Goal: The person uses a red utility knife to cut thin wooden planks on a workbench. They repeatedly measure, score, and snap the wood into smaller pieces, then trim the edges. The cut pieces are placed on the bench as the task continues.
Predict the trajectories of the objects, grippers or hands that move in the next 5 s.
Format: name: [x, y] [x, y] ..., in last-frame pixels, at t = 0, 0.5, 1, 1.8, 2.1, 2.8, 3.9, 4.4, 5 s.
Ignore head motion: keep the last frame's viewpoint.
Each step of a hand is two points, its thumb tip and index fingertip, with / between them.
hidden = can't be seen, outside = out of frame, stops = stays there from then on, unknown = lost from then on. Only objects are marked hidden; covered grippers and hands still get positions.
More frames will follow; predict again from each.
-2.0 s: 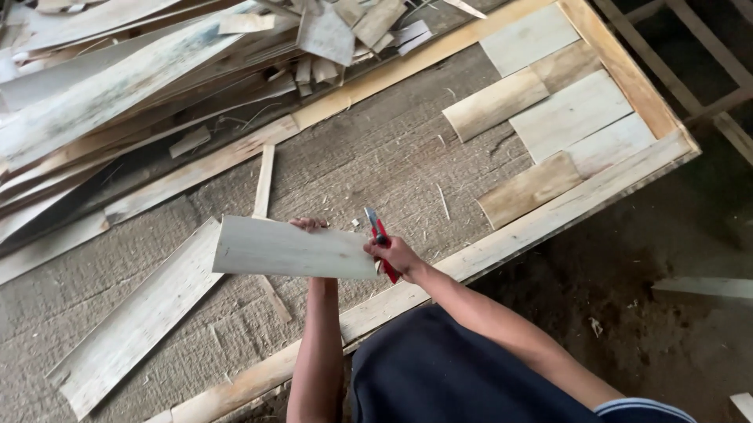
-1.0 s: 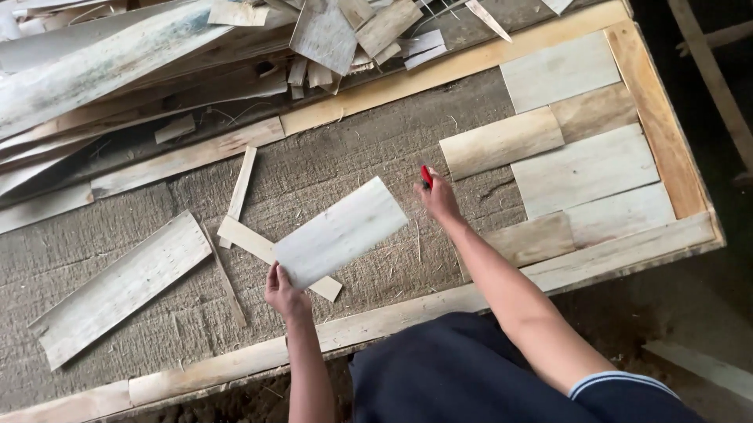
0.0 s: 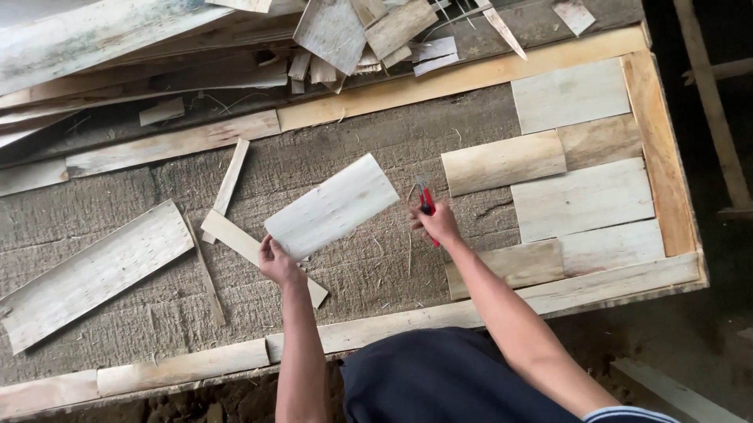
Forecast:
red utility knife: [427, 208] [443, 185] [432, 191] [461, 183] [461, 190] stops
short pale wooden plank: [332, 207] [366, 204] [368, 204] [389, 189] stops
left hand: [272, 242]/[269, 238] [307, 214]/[306, 209] [325, 219]/[311, 208] [345, 207]/[331, 194] [348, 212]/[332, 197] [349, 212]/[333, 196] [349, 212]/[335, 196] [348, 212]/[334, 195] [341, 211]/[331, 201]
right hand: [409, 209]/[411, 215] [428, 196]/[431, 191] [425, 202]/[427, 198] [449, 190]/[454, 190] [447, 201]/[452, 198] stops

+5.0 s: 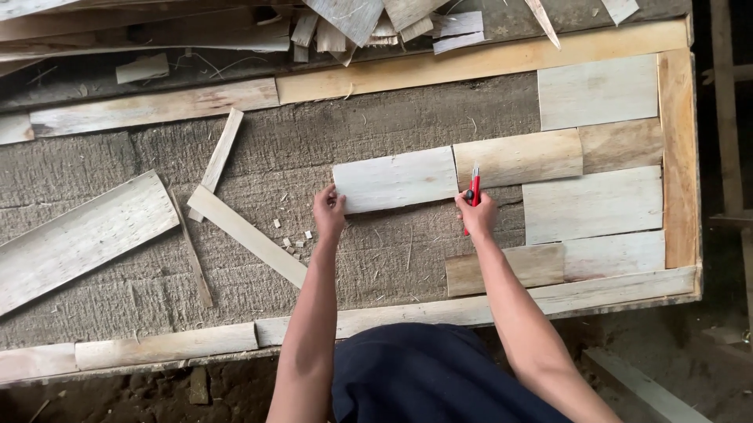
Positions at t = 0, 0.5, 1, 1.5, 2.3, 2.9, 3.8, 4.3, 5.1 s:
red utility knife: [474, 192] [467, 186] [399, 234] [381, 254] [358, 259] [360, 239] [322, 174] [304, 170] [315, 171]
short pale wooden plank: [395, 180] [382, 196] [358, 192] [340, 205] [317, 240] [323, 226] [317, 213] stops
left hand: [342, 198]/[332, 185] [351, 262]/[340, 240] [354, 274]/[342, 253] [317, 280]/[313, 263] [282, 256]/[285, 251] [303, 230]/[273, 202] [320, 220]/[312, 179] stops
right hand: [456, 200]/[462, 196] [440, 184]/[452, 182] [375, 237]/[386, 232] [357, 257]/[368, 251] [333, 257]/[341, 254] [336, 246]/[349, 241] [313, 179]/[327, 184] [293, 181]/[312, 178] [305, 180]/[321, 176]

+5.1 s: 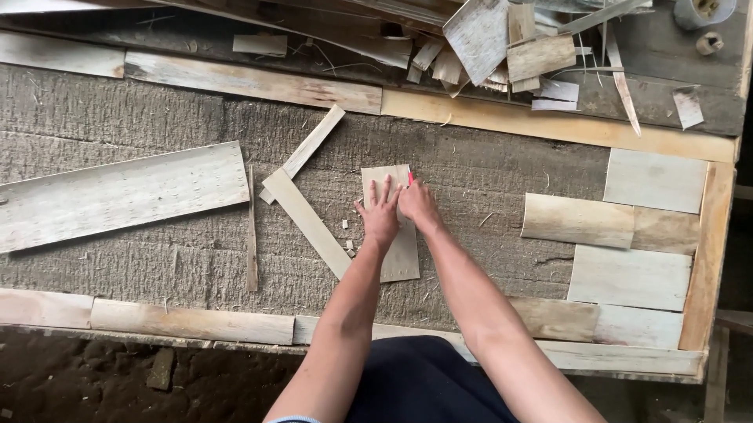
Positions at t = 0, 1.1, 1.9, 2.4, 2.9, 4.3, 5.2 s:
red utility knife: [412, 183] [417, 182] [417, 198] [417, 208] [417, 219] [422, 251] [437, 290]
left hand: [397, 229]/[400, 188] [395, 226]/[401, 188] [394, 223]/[402, 186] [397, 227]/[401, 188] [398, 228]/[401, 188] [399, 244]/[410, 214] [404, 247]/[403, 209]
right hand: [403, 190]/[413, 189] [409, 191]/[415, 194] [411, 202]/[413, 207] [410, 220]/[414, 222] [409, 230]/[416, 232] [411, 261]/[418, 260] [423, 297]/[426, 301]

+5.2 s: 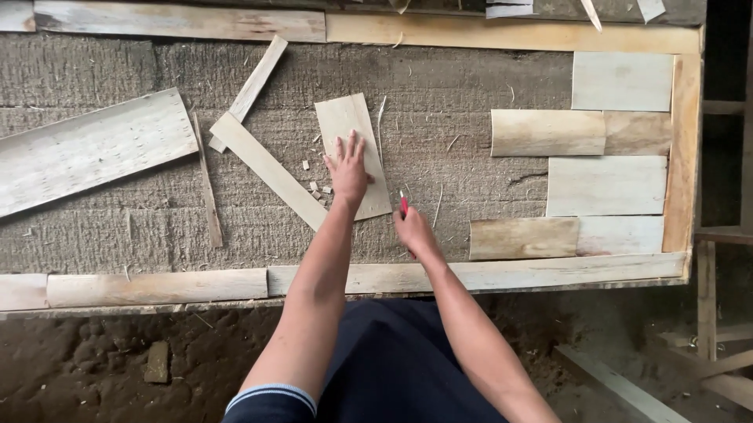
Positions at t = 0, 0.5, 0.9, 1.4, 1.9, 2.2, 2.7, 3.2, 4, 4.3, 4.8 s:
red utility knife: [405, 210] [388, 168] [397, 185] [405, 126] [381, 122] [379, 131] [393, 110] [369, 102] [369, 121] [371, 129] [379, 154]
thin wood sliver: [381, 143] [381, 143] [381, 143] [383, 139] [367, 136] [366, 136] [411, 104] [412, 118] stops
left hand: [371, 182]/[364, 141] [374, 183]/[364, 141] [373, 183]/[364, 141] [372, 183]/[364, 141] [371, 182]/[365, 141] [371, 181]/[365, 136] [371, 182]/[365, 130] [369, 181]/[366, 134] [369, 182]/[365, 133] [368, 178]/[365, 133] [366, 166]/[365, 131]
right hand: [390, 218]/[395, 225] [378, 178]/[388, 185] [385, 190]/[393, 197] [389, 122]/[393, 131] [370, 119]/[373, 125] [371, 146]/[378, 133] [381, 119]/[390, 123] [358, 117]/[367, 122] [356, 130]/[366, 135] [360, 142]/[370, 145] [368, 167]/[378, 170]

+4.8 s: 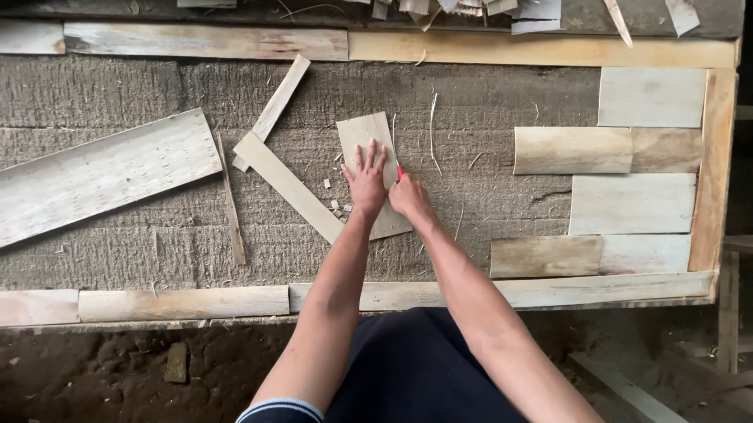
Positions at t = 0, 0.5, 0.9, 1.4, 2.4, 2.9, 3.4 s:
red utility knife: [400, 175] [403, 182] [404, 198] [405, 203] [414, 232] [419, 255] [422, 263]
thin wood sliver: [394, 141] [394, 141] [394, 141] [394, 141] [394, 141] [394, 141] [438, 193]
left hand: [385, 185]/[386, 150] [384, 195]/[390, 165] [389, 200]/[388, 165] [395, 213]/[394, 182] [396, 214]/[394, 180] [395, 214]/[393, 180] [385, 221]/[375, 188]
right hand: [389, 189]/[398, 190] [392, 195]/[400, 195] [394, 212]/[403, 213] [396, 219]/[404, 218] [404, 248]/[411, 247] [407, 270]/[415, 266] [415, 273]/[418, 274]

